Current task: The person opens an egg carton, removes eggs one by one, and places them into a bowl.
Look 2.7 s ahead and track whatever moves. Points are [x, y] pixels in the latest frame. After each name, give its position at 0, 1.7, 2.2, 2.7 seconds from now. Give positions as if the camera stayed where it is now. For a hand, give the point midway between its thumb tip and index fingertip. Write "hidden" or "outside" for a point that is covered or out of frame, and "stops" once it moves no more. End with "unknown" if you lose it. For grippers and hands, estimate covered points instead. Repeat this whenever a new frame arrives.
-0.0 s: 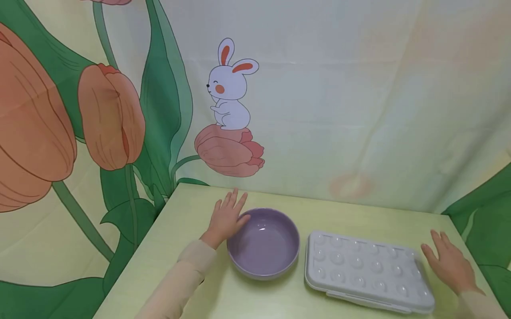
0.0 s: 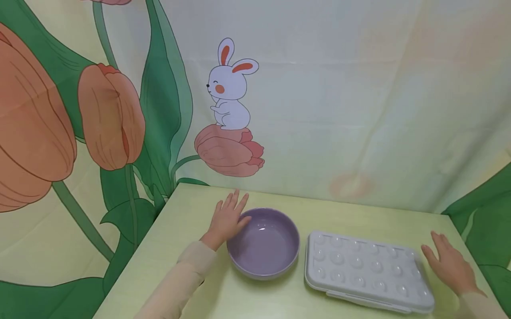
left hand: [244, 201] [293, 243] [314, 280] [322, 294]
right hand: [403, 230] [396, 260] unknown

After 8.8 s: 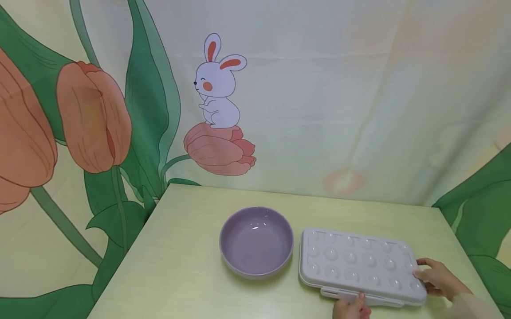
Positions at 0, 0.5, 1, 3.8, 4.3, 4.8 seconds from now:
white plastic egg carton with hinged lid: [362, 265] [361, 265] [361, 264] [361, 251] [361, 246] [360, 244]
left hand: [347, 281] [347, 283] [347, 296] [300, 207] stops
right hand: [390, 256] [390, 256] [389, 256] [408, 221] [404, 215] [399, 215]

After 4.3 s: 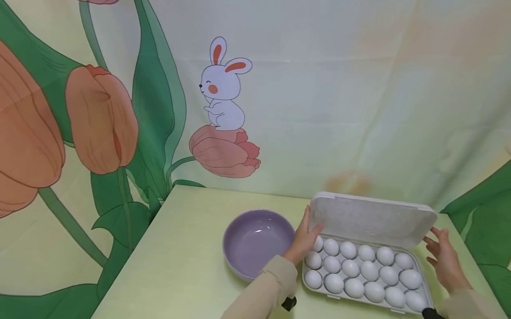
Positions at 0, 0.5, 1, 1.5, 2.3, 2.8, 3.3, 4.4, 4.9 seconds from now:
right hand: [412, 221] [406, 221] [400, 226] [397, 227] [396, 229] [394, 229] [394, 231] [393, 233] [393, 240]

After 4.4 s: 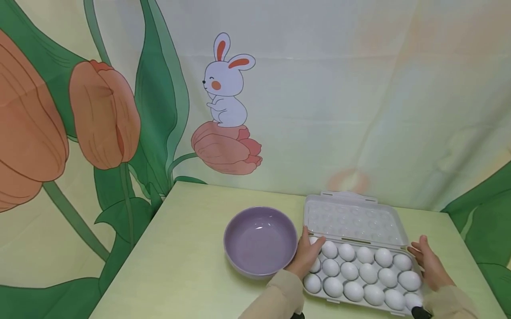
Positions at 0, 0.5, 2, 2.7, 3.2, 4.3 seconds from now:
left hand: [302, 223] [297, 244] [294, 263] [293, 258] stops
right hand: [393, 232] [393, 239] [386, 267] stops

